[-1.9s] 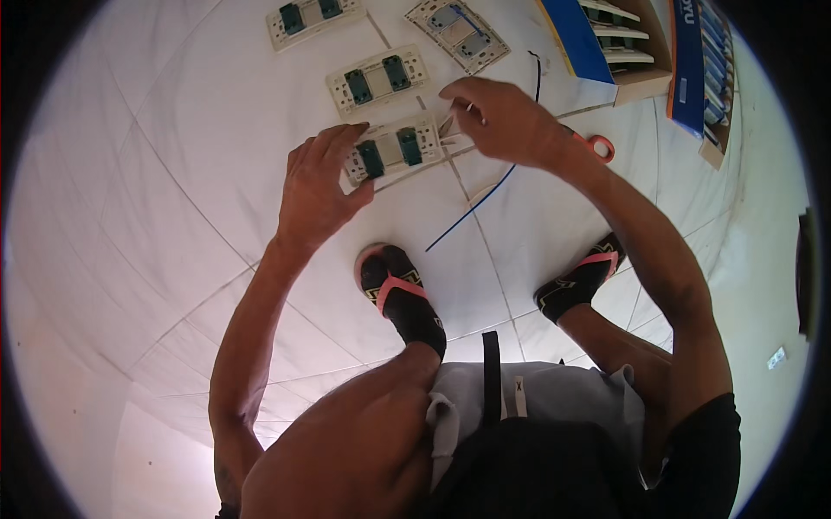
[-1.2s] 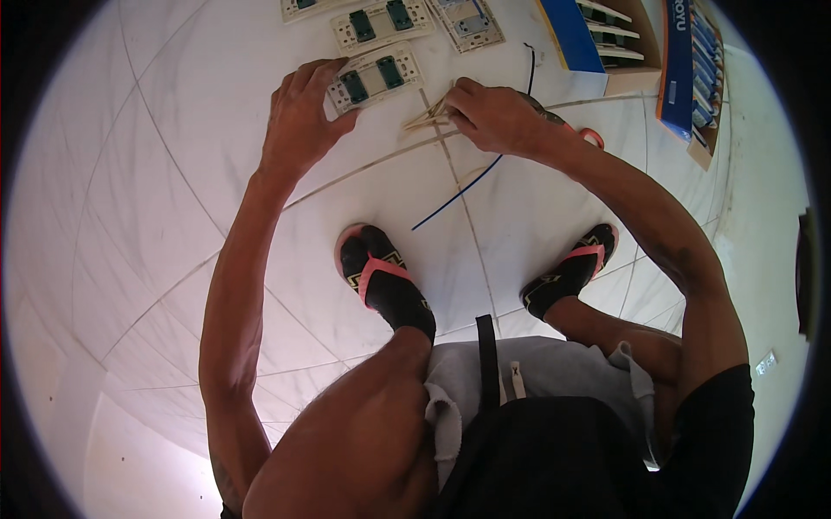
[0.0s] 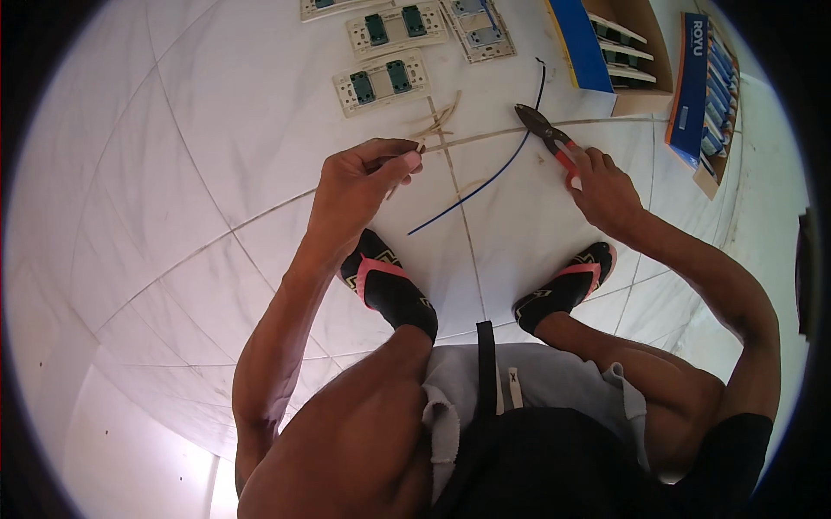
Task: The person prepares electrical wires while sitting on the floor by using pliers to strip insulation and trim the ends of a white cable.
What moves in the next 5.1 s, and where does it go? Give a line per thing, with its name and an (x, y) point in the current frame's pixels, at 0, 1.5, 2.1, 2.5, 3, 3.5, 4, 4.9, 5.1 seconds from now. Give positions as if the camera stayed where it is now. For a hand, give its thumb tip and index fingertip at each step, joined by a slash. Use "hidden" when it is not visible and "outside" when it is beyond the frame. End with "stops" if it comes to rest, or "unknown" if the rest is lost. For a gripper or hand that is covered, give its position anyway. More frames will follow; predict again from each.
short white wire piece: (406, 170) (393, 128) (463, 144) (478, 149) (474, 159) (481, 170) (481, 159) stops
red-handled snips: (556, 143) (599, 202) (535, 210) (525, 207) (525, 203) (528, 207) (521, 204) stops
left hand: (413, 160)/(416, 156) (400, 120)/(399, 115) (465, 152)/(450, 145) (472, 158)/(463, 147) (460, 173)/(457, 158) (457, 186)/(469, 165) (455, 179)/(459, 164) (456, 174)/(460, 166) (462, 174)/(463, 165)
right hand: (574, 186)/(575, 145) (626, 314)/(606, 235) (551, 337)/(538, 226) (539, 327)/(532, 217) (523, 308)/(525, 190) (524, 301)/(527, 186) (521, 278)/(528, 192) stops

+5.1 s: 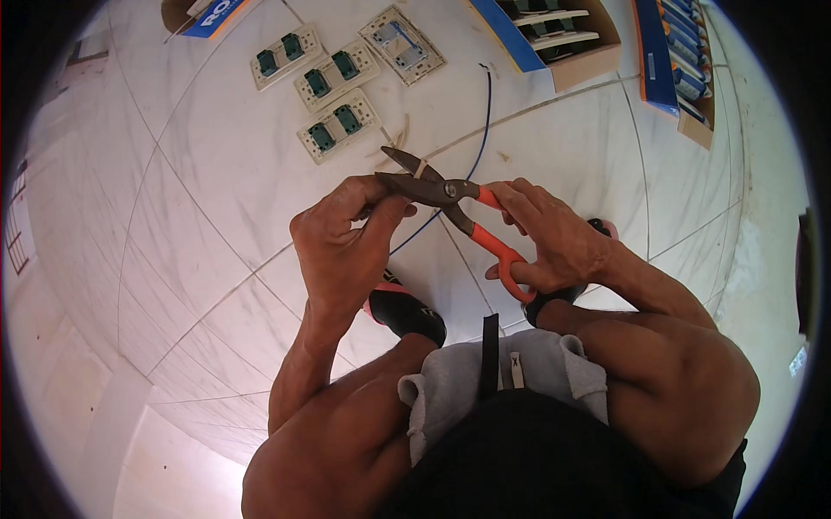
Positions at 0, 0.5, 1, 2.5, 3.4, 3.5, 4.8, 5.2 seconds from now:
short white wire piece: (417, 175) (414, 177) (416, 184) (418, 213) (423, 206) (424, 203) (472, 213) (430, 218)
red-handled snips: (469, 208) (470, 206) (472, 209) (477, 227) (482, 232) (483, 233) (498, 122) (498, 96)
left hand: (397, 200)/(397, 192) (382, 201)/(395, 194) (384, 206)/(406, 194) (386, 232)/(412, 219) (411, 209)/(435, 212) (411, 207)/(435, 211) (468, 223)/(471, 216) (431, 206)/(435, 200)
right hand: (500, 273)/(491, 191) (507, 276)/(489, 184) (506, 270)/(488, 185) (519, 276)/(487, 193) (518, 323)/(480, 234) (518, 323)/(480, 236) (485, 195)/(483, 149) (495, 175)/(496, 132)

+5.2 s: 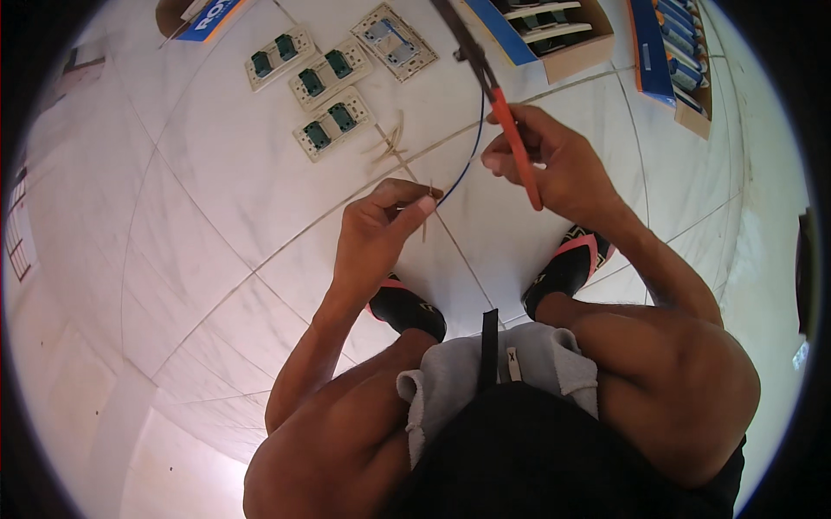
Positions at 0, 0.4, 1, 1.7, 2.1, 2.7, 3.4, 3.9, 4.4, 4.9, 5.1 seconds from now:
short white wire piece: (427, 211) (443, 184) (449, 188) (323, 123) (329, 103) (329, 111) (332, 104) (332, 105) (337, 100) stops
red-handled snips: (493, 88) (469, 121) (490, 109) (453, 131) (462, 160) (462, 163) (458, 160) (460, 160) (464, 158) stops
left hand: (429, 200)/(432, 194) (417, 183)/(426, 175) (438, 199)/(437, 186) (319, 136)/(321, 128) (317, 113)/(320, 105) (315, 119)/(321, 109) (320, 112)/(324, 104) (321, 111)/(326, 107) (329, 106)/(329, 105) stops
right hand: (492, 167)/(492, 124) (469, 199)/(468, 152) (478, 181)/(478, 135) (472, 191)/(466, 146) (483, 212)/(472, 169) (484, 215)/(472, 170) (472, 215)/(468, 176) (476, 216)/(471, 176) (480, 217)/(474, 175) stops

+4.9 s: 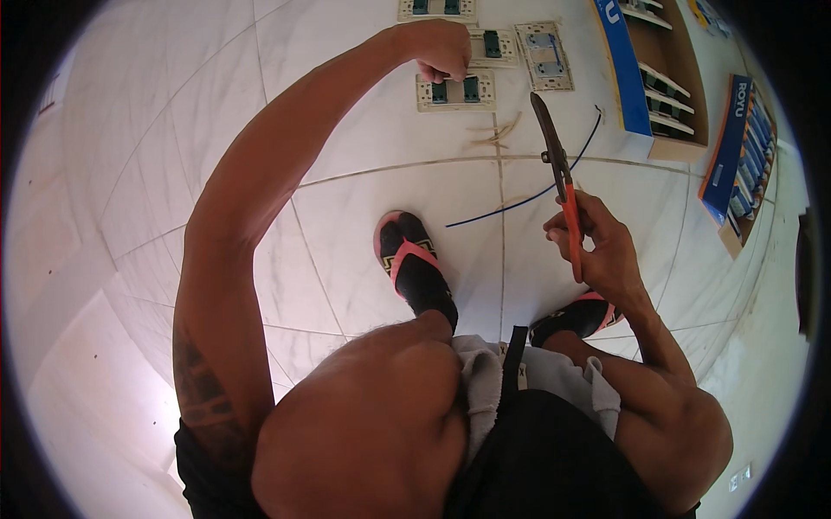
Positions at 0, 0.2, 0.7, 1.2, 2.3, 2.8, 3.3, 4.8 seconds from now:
short white wire piece: (469, 74) (467, 75) (469, 75) hidden (519, 171) (507, 174) (531, 158) (541, 162)
red-handled snips: (565, 182) (561, 180) (564, 181) (556, 188) (551, 215) (541, 215) (548, 209) (555, 209)
left hand: (457, 77)/(452, 77) (457, 77)/(453, 77) (459, 77)/(454, 77) (464, 80)/(458, 75) (507, 171)/(522, 171) (502, 175)/(517, 176) (516, 171)/(518, 161) (517, 167)/(530, 158)
right hand: (556, 238)/(560, 196) (555, 238)/(560, 195) (555, 239)/(559, 197) (550, 238)/(559, 200) (544, 282)/(571, 215) (544, 278)/(562, 220) (542, 273)/(563, 217) (547, 276)/(574, 207)

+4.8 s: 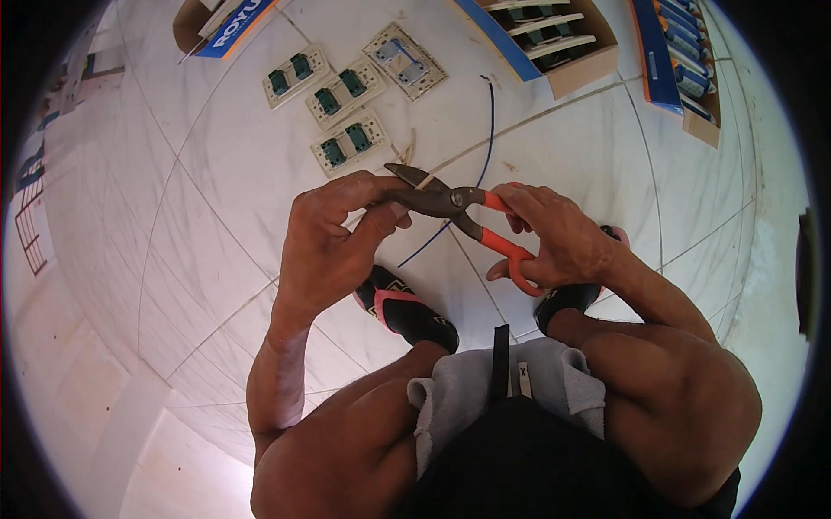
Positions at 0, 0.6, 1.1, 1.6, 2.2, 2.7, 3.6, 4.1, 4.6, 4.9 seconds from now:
short white wire piece: (419, 187) (416, 183) (419, 192) (423, 204) (425, 220) (426, 203) (423, 191) (424, 182) (425, 178) (462, 191)
red-handled snips: (476, 211) (475, 208) (477, 216) (482, 220) (484, 240) (490, 232) (493, 223) (503, 177) (501, 182) (493, 182)
left hand: (396, 207)/(407, 190) (385, 205)/(396, 193) (389, 209)/(405, 197) (398, 222)/(419, 213) (414, 227)/(431, 230) (418, 205)/(439, 218) (413, 197)/(439, 185) (411, 190)/(417, 170) (418, 184)/(417, 179) (444, 203)/(442, 187)
right hand: (496, 279)/(496, 199) (494, 276)/(497, 189) (499, 284)/(497, 197) (503, 289)/(493, 202) (515, 328)/(484, 237) (524, 329)/(480, 253) (511, 295)/(492, 242) (517, 218)/(527, 170) (519, 209)/(520, 178) (488, 202)/(482, 184)

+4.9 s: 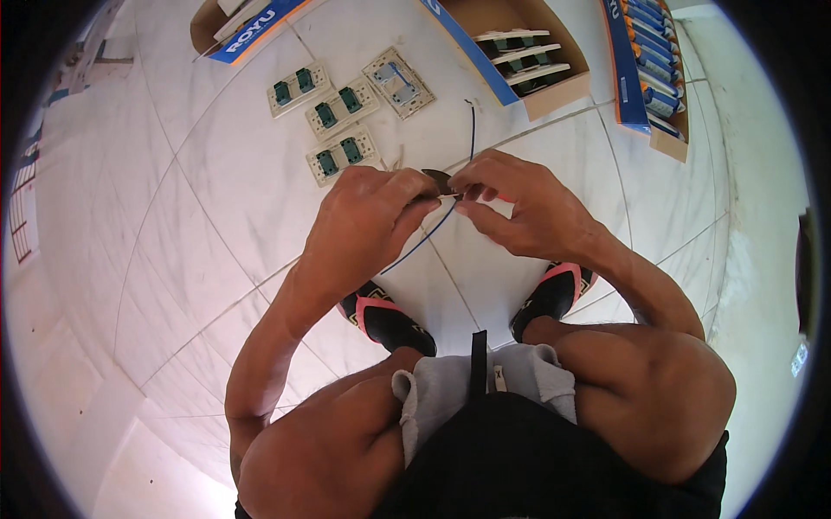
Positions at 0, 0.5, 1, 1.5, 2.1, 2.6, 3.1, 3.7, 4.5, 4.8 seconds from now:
short white wire piece: (444, 197) (458, 215) (456, 230) (463, 255) (360, 197) (296, 228) (276, 179) (272, 133) (308, 204) (313, 213)
yellow-handled pliers: hidden hidden hidden hidden outside outside outside (482, 114) (476, 177) (466, 190)
left hand: (428, 207)/(426, 193) (442, 223)/(433, 213) (442, 235)/(436, 228) (445, 267)/(448, 257) (352, 210)/(350, 205) (293, 235)/(290, 228) (271, 188)/(271, 178) (271, 151)/(271, 124) (301, 213)/(323, 182) (294, 231)/(319, 206)
right hand: (466, 207)/(462, 191) (478, 222)/(480, 215) (483, 243)/(489, 235) (492, 269)/(491, 257) outside outside unknown

